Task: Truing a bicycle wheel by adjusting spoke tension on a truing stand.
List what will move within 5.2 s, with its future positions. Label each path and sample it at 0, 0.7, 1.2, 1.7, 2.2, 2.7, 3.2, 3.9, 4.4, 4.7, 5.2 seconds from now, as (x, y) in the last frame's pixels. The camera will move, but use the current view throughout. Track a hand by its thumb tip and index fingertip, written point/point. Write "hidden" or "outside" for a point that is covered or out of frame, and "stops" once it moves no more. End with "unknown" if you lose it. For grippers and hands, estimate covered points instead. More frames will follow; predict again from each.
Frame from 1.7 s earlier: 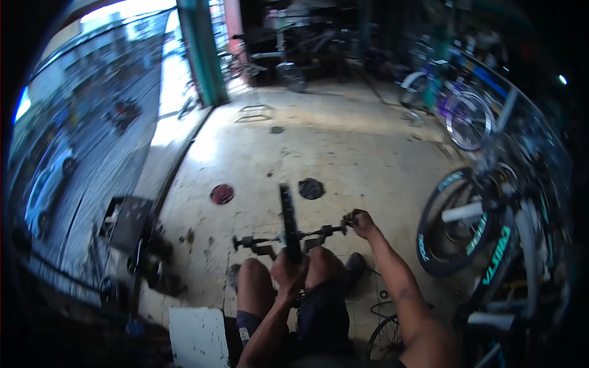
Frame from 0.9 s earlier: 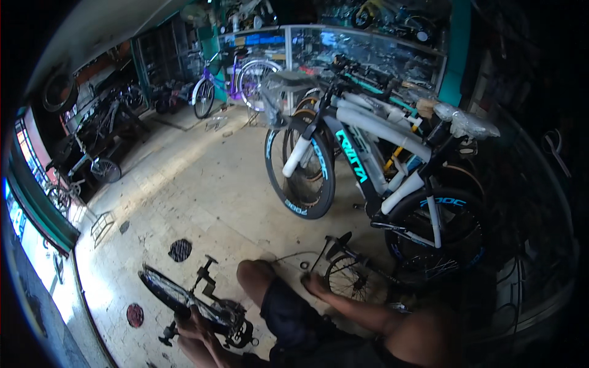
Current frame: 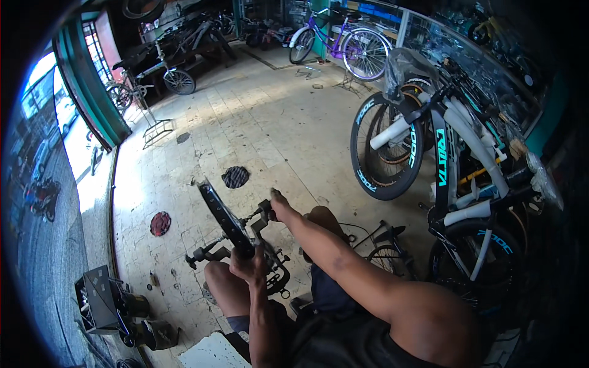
black-rimmed spoked bicycle wheel: (228, 225) (233, 223) (217, 211) (214, 181) (241, 170) (324, 133) (499, 63) hidden hidden hidden hidden
left hand: (256, 246)/(247, 248) (259, 248)/(251, 249) (236, 226)/(227, 227) (219, 207)/(210, 204) (185, 215)/(180, 212) (269, 111)/(261, 97) outside unknown
right hand: (273, 190)/(271, 201) (287, 197)/(288, 218) (285, 208)/(284, 203) (333, 271)/(329, 269) (319, 265)/(318, 265) (332, 264)/(336, 269) (475, 250)/(462, 249) unknown

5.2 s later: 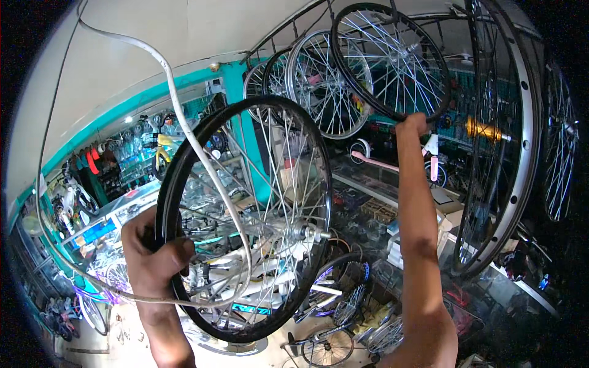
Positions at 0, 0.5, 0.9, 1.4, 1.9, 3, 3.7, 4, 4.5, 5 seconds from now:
black-rimmed spoked bicycle wheel: (248, 221) (247, 195) (288, 178) (354, 95) (374, 68) (387, 80) hidden hidden hidden hidden
black-rimmed spoked bicycle wheel: (391, 63) (405, 126) (405, 239) (405, 334) (440, 354) (334, 328) outside outside outside outside
left hand: (185, 245)/(177, 230) (169, 201)/(167, 185) (224, 145)/(222, 146) (337, 31)/(329, 43) (364, 18)/(345, 24) (288, 285)/(285, 285) outside outside outside unknown
right hand: (412, 108)/(410, 110) (429, 173)/(425, 165) (405, 290)/(402, 287) (401, 341)/(388, 337) (411, 330)/(400, 322) (322, 324)/(307, 317) outside (237, 367)/outside outside outside

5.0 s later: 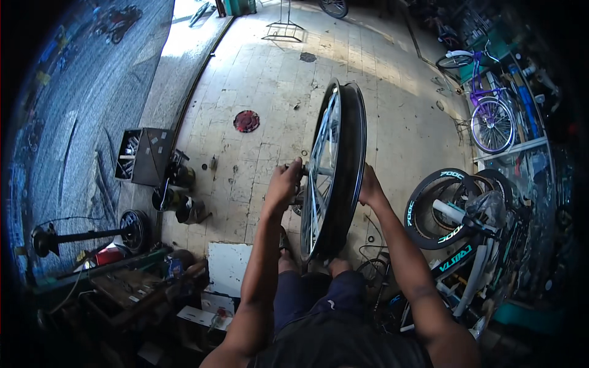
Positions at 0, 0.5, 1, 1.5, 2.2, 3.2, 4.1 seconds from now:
black-rimmed spoked bicycle wheel: (333, 171) (321, 163) (330, 167) (335, 181) (339, 207) (329, 199) (326, 197)
left hand: (299, 162)/(305, 179) (292, 158)/(296, 169) (306, 162)/(309, 169) (320, 174)/(321, 181) (323, 203)/(323, 208) (313, 195)/(314, 201) (308, 192)/(309, 198)
right hand: (342, 177)/(346, 170) (333, 157)/(333, 163) (338, 162)/(339, 165) (351, 177)/(349, 178) (353, 204)/(351, 204) (337, 196)/(338, 199) (332, 192)/(331, 193)

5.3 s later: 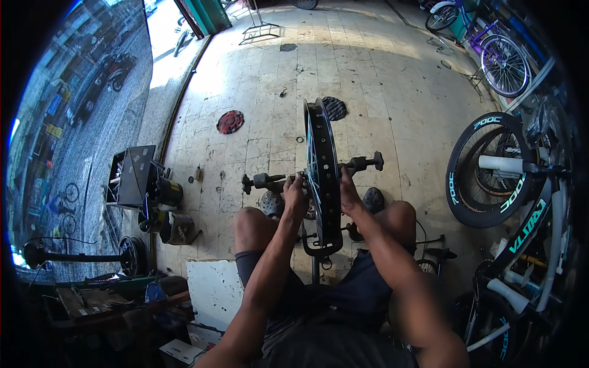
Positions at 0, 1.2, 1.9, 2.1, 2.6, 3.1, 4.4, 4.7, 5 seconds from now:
left hand: (298, 172)/(305, 176) (296, 176)/(302, 181) (294, 179)/(300, 177) (307, 180)/(312, 178) (304, 169)/(312, 184) (311, 185)/(314, 175) (305, 182)/(308, 174) (308, 181)/(313, 173) (305, 169)/(315, 178)
right hand: (324, 182)/(327, 172) (320, 180)/(322, 171) (320, 176)/(323, 172) (325, 175)/(328, 173) (326, 175)/(328, 172) (382, 155)/(380, 156) (373, 146)/(370, 162) (378, 148)/(373, 158) (378, 154)/(375, 161)

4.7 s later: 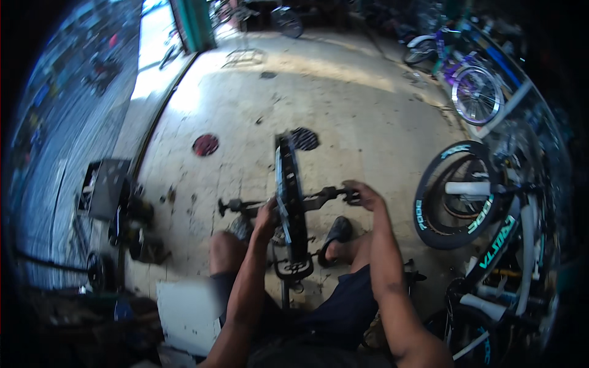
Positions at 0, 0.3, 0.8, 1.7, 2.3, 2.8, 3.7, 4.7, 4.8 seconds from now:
black-rimmed spoked bicycle wheel: (291, 201) (296, 200) (298, 200) (291, 202) (295, 199) (296, 199) (297, 199) (302, 195) (301, 195)
left hand: (281, 209)/(286, 201) (278, 198)/(287, 207) (278, 197)/(288, 209) (279, 200)/(288, 205) (273, 195)/(284, 207) (264, 197)/(273, 206) (263, 197)/(273, 202) (269, 196)/(279, 203) (272, 195)/(281, 202)
right hand: (349, 179)/(343, 189) (348, 185)/(345, 191) (354, 192)/(347, 184) (348, 180)/(342, 188) (351, 179)/(346, 191) (353, 184)/(349, 188) (354, 187)/(348, 187) (317, 217)/(317, 190) (305, 220)/(313, 188)

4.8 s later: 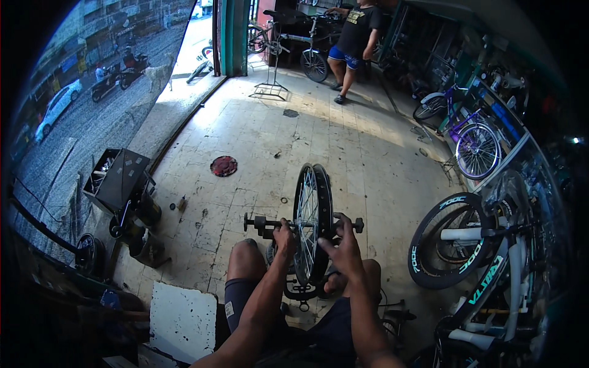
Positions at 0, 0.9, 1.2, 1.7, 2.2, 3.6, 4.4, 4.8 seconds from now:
right hand: (324, 242)/(335, 215) (332, 231)/(334, 205) (332, 228)/(335, 204) (350, 212)/(350, 205) (368, 220)/(356, 227) (365, 220)/(358, 227) (363, 212)/(355, 217) (353, 215)/(353, 218)

